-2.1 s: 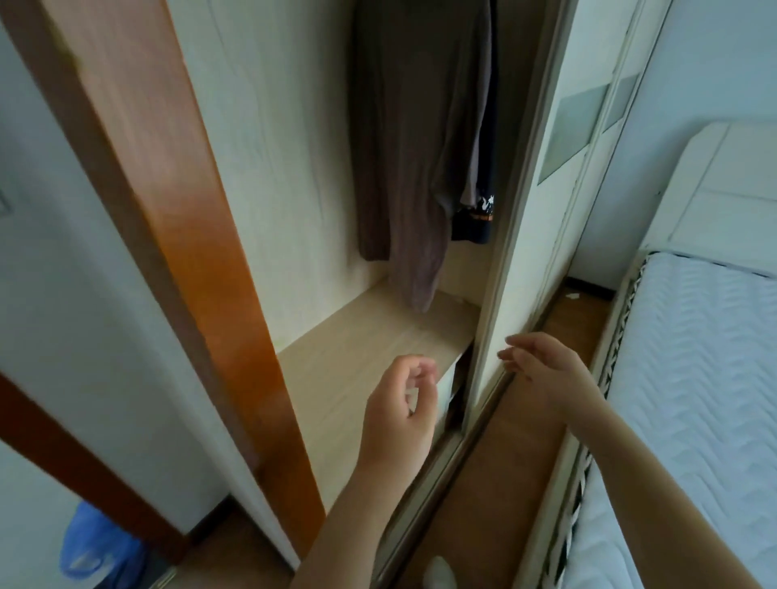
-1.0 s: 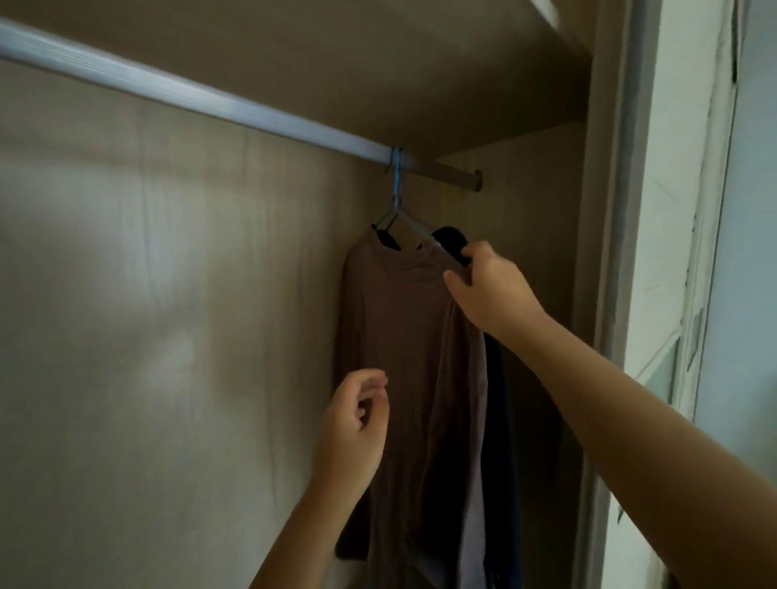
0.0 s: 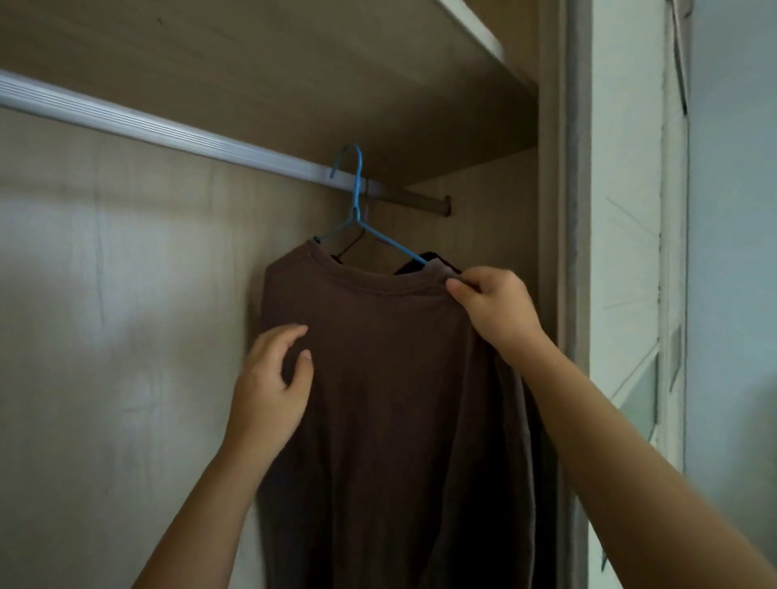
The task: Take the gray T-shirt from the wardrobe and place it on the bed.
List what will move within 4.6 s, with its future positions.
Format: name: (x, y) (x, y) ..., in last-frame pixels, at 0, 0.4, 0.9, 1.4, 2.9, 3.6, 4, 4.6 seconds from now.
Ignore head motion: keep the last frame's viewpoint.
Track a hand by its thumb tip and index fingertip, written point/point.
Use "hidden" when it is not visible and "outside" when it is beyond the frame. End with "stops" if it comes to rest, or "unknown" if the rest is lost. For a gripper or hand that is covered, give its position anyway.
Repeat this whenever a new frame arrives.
gray T-shirt on blue hanger: (395, 468) (398, 580) outside hidden hidden hidden hidden hidden
left hand: (308, 350)/(306, 327) (316, 351)/(287, 313) (444, 553)/(432, 556) outside unknown
right hand: (447, 274)/(443, 287) (532, 391)/(533, 414) outside unknown

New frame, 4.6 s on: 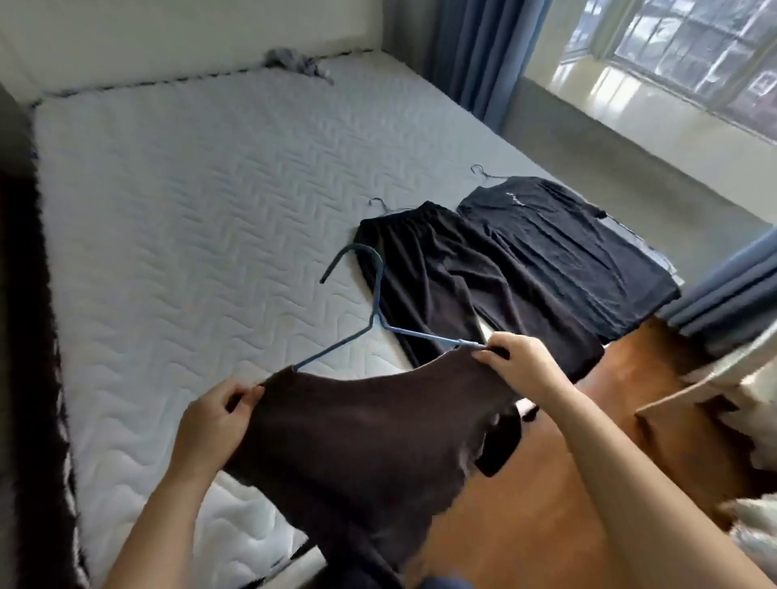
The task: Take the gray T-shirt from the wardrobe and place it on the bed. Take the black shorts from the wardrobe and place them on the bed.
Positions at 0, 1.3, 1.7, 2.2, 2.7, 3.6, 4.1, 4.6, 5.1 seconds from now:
gray T-shirt on blue hanger: (376, 461) (350, 393) (327, 349) (326, 347) (326, 343) (346, 381) stops
left hand: (258, 388)/(255, 402) (233, 323)/(228, 335) (226, 288)/(224, 296) (237, 293)/(235, 302) (255, 315)/(248, 319) (282, 546)/(289, 542) unknown
right hand: (472, 355)/(484, 364) (377, 280)/(382, 282) (351, 253)/(354, 256) (351, 258)/(356, 261) (365, 274)/(364, 263) (458, 390)/(463, 393) (419, 504)/(426, 513) outside outside

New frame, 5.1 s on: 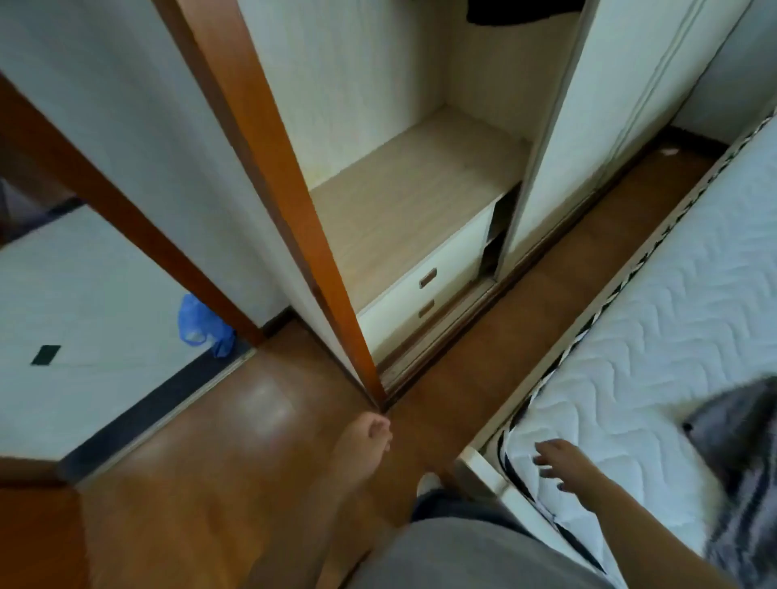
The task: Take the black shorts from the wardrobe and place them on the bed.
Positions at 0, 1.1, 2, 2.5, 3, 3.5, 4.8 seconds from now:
black shorts on purple hanger: (520, 11) (520, 11) outside outside outside outside (600, 147)
left hand: (387, 419)/(394, 418) (464, 29)/(474, 17) outside outside outside outside (622, 85)/(601, 100)
right hand: (538, 445)/(537, 454) outside outside outside outside outside (727, 199)/(714, 196)

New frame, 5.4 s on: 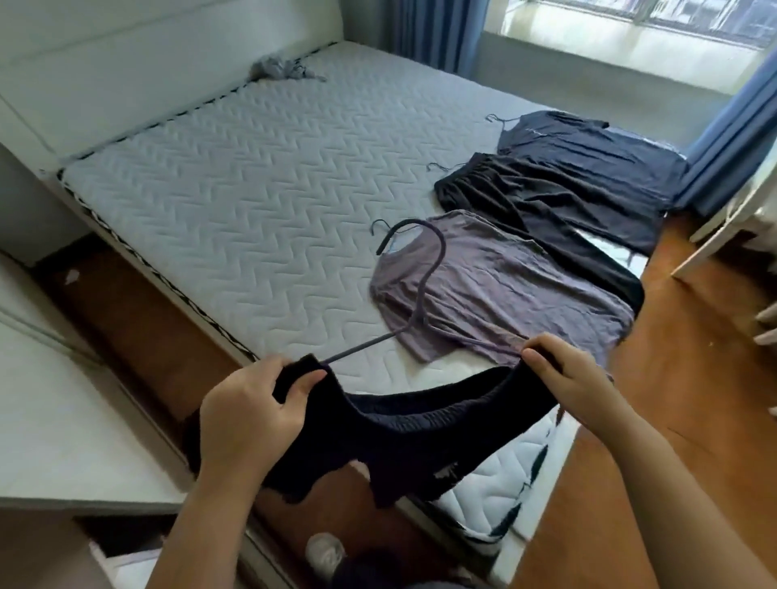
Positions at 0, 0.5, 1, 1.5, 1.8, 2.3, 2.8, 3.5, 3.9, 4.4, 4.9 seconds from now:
black shorts on purple hanger: (388, 437) (495, 431) (512, 436) (653, 447) (731, 467) (664, 467) (542, 425) (480, 401) (453, 394) (444, 398) (451, 376)
left hand: (320, 369)/(297, 379) (509, 335)/(471, 341) (477, 366)/(462, 360) (697, 402)/(649, 393) outside/(757, 428) (625, 421)/(632, 422) (468, 410)/(460, 421) (363, 361)/(355, 373) (344, 357)/(341, 366) (346, 359)/(336, 367) (448, 376)/(445, 376)
right hand: (515, 350)/(516, 360) (719, 392)/(717, 392) (675, 384)/(687, 389) outside outside (751, 345)/(755, 343) (565, 321)/(557, 316) (436, 295)/(437, 293) (414, 295)/(415, 293) (413, 294)/(417, 288) (534, 297)/(533, 297)

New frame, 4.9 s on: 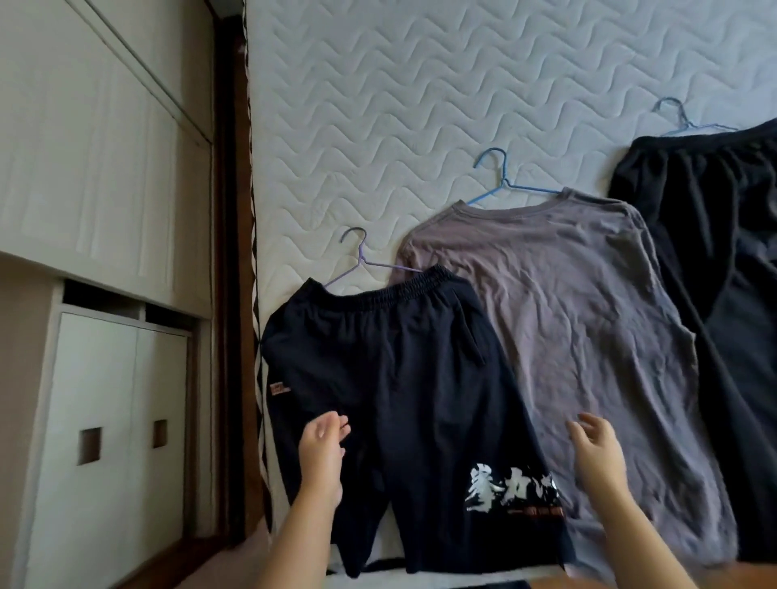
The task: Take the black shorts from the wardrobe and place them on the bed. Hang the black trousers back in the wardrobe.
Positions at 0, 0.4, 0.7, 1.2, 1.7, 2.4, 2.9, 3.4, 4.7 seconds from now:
black trousers on blue hanger: (722, 291) (722, 291) (722, 291) (722, 291) (722, 291) (722, 291) (722, 291) (722, 291) (691, 275)
left hand: (335, 416)/(338, 411) (404, 557)/(411, 556) outside outside outside outside outside outside (639, 175)/(606, 164)
right hand: (569, 423)/(575, 416) (620, 568)/outside outside outside outside outside outside outside outside

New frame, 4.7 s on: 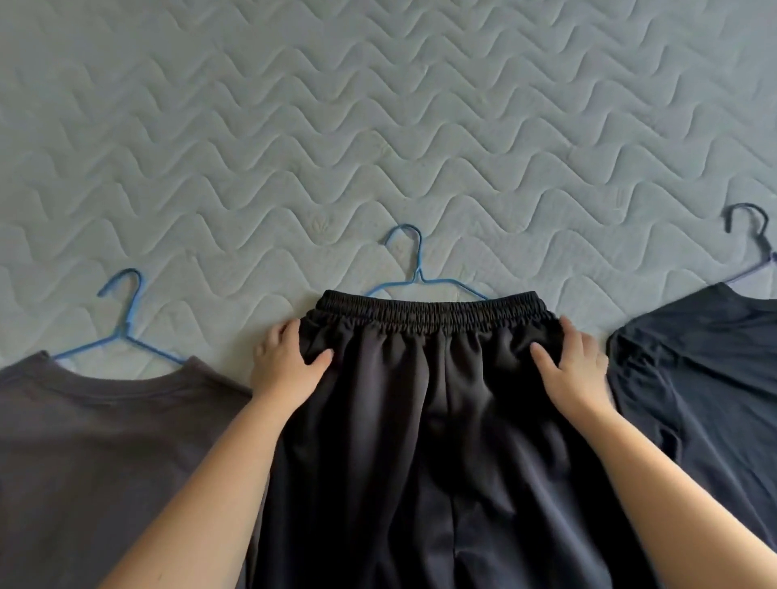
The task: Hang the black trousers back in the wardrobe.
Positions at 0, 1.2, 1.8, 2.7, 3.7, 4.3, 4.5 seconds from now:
black trousers on blue hanger: (437, 486) outside outside hidden hidden hidden hidden
left hand: (326, 347)/(293, 317) outside unknown
right hand: (532, 347)/(563, 318) outside unknown

